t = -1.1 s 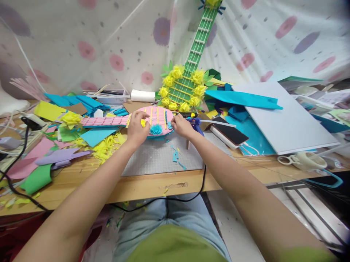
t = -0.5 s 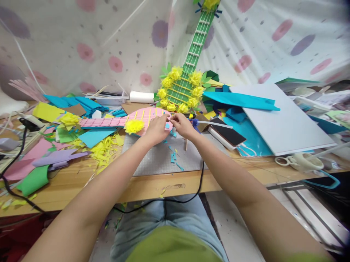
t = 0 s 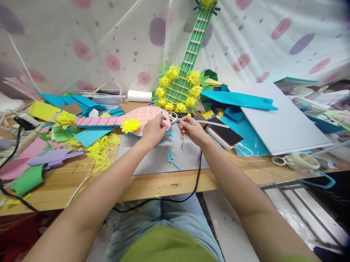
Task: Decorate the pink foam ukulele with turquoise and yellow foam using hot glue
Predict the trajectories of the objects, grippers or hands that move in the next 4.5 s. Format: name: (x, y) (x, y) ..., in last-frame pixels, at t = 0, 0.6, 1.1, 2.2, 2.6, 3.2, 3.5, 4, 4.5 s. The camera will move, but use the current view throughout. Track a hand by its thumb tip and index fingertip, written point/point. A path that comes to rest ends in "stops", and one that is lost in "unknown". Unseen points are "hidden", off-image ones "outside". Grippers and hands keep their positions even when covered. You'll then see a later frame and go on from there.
left hand: (167, 127)/(167, 121) (131, 121)/(129, 119) (125, 122)/(123, 118) (146, 125)/(138, 122) (154, 124)/(145, 117) (165, 124)/(162, 117) (165, 125)/(159, 116) (169, 126)/(168, 116) (165, 125)/(162, 116)
right hand: (179, 122)/(181, 123) (171, 135)/(169, 130) (167, 124)/(169, 122) (166, 124)/(165, 126) (171, 125)/(171, 124) (165, 124)/(169, 129) (166, 123)/(169, 129) (167, 124)/(170, 127) (164, 126)/(165, 127)

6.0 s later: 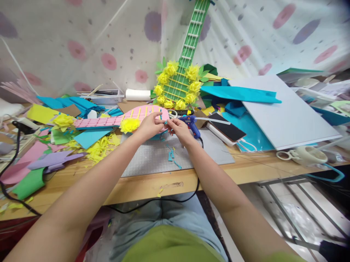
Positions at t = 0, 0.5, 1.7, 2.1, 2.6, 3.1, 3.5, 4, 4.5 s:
small turquoise foam petal: (166, 122) (166, 123) (166, 121) (164, 123) (162, 118) (159, 115) (157, 116) (158, 116) (156, 119)
left hand: (164, 127)/(164, 113) (165, 125)/(162, 114) (164, 122)/(160, 112) (163, 120)/(158, 112) (159, 116)/(156, 117) (161, 115)/(155, 119) (159, 115)/(156, 118) (157, 111)/(154, 109) (157, 113)/(154, 114)
right hand: (166, 119)/(167, 125) (166, 118)/(168, 126) (163, 121)/(167, 121) (164, 121)/(168, 120) (165, 121)/(163, 117) (168, 123)/(164, 120) (168, 120)/(165, 116) (159, 109)/(161, 115) (153, 115)/(160, 118)

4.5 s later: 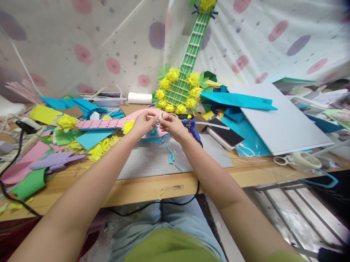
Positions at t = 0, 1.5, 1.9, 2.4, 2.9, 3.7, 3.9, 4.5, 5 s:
blue hot glue gun: (190, 125) (166, 121) (165, 127) (165, 127) (165, 126) (190, 125) stops
small turquoise foam petal: (158, 122) (141, 127) (140, 126) (141, 127) (142, 127) (140, 128) (140, 127) (157, 121) (165, 121)
left hand: (159, 117)/(157, 117) (139, 128)/(132, 123) (139, 128)/(132, 123) (140, 128)/(132, 124) (142, 129)/(135, 124) (139, 129)/(135, 124) (139, 130)/(137, 123) (152, 129)/(161, 106) (155, 126)/(161, 117)
right hand: (155, 119)/(162, 121) (163, 126)/(166, 131) (160, 132)/(163, 134) (160, 132)/(162, 133) (160, 132)/(161, 131) (186, 129)/(190, 128) (187, 135)/(195, 133) (157, 130)/(158, 123) (167, 123)/(168, 119)

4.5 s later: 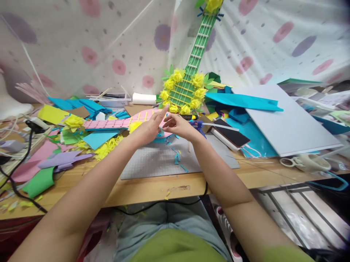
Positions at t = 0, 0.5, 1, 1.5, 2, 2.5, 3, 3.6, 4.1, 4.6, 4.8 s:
small turquoise foam petal: (164, 121) (171, 121) (167, 127) (163, 130) (162, 129) (162, 131) (161, 131) (160, 132) hidden hidden hidden
left hand: (158, 129)/(168, 106) (161, 126)/(167, 117) (161, 131)/(163, 131) (156, 131)/(160, 131) (157, 131)/(159, 131) (156, 131)/(159, 131) (156, 131)/(159, 131) (157, 130)/(159, 131) (155, 126)/(158, 123) (150, 123)/(153, 119) (157, 121)/(157, 121)
right hand: (163, 130)/(164, 123) (172, 123)/(173, 119) (169, 128)/(170, 125) (165, 130)/(166, 128) (162, 130)/(165, 128) (164, 131)/(166, 128) (165, 133)/(164, 128) (164, 134)/(160, 128) (165, 130)/(164, 122) (171, 126)/(173, 125) (168, 127)/(168, 124)

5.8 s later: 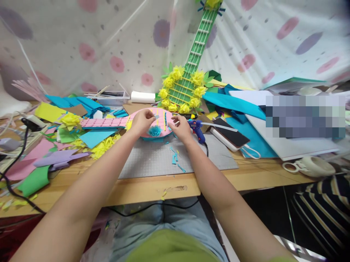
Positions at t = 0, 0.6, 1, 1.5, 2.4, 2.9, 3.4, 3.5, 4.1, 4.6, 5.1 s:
blue hot glue gun: (195, 126) (193, 125) (195, 123) (174, 128) (173, 128) (189, 118) (193, 124) stops
small turquoise foam petal: (157, 116) (143, 125) (143, 126) (148, 130) (149, 130) (149, 129) (141, 127) (142, 129) (142, 131) (143, 129) (153, 121)
left hand: (155, 118)/(153, 119) (142, 127)/(139, 125) (141, 127)/(140, 128) (146, 130)/(146, 131) (148, 131)/(147, 131) (147, 131)/(147, 131) (139, 129)/(133, 127) (140, 130)/(135, 127) (141, 131)/(136, 130) (141, 127)/(134, 118) (143, 129)/(136, 117)
right hand: (169, 124)/(171, 120) (192, 136)/(201, 139) (190, 125)/(193, 127) (169, 132)/(172, 138) (168, 133)/(172, 139) (184, 122)/(184, 129) (188, 127)/(192, 127) (187, 129)/(192, 126) (173, 137)/(185, 139) (142, 130)/(147, 130) (153, 121)/(158, 123)

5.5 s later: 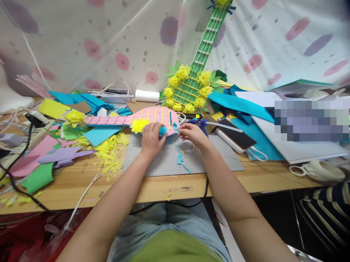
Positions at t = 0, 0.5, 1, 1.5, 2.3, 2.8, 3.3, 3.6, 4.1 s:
small turquoise foam petal: (177, 131) (168, 135) (165, 134) (164, 134) (164, 133) hidden hidden hidden hidden
left hand: (166, 134)/(164, 127) (161, 132)/(160, 127) (160, 132)/(160, 127) (160, 132)/(160, 128) (162, 138)/(161, 123) (160, 136)/(161, 122) (159, 135)/(158, 121) (154, 134)/(154, 120) (134, 128)/(132, 119)
right hand: (176, 131)/(179, 130) (170, 137)/(171, 133) (168, 136)/(171, 129) (165, 135)/(169, 131) (166, 134)/(168, 129) (169, 129)/(169, 128) (170, 128)/(170, 127) (178, 124)/(178, 122) (176, 129)/(176, 127)

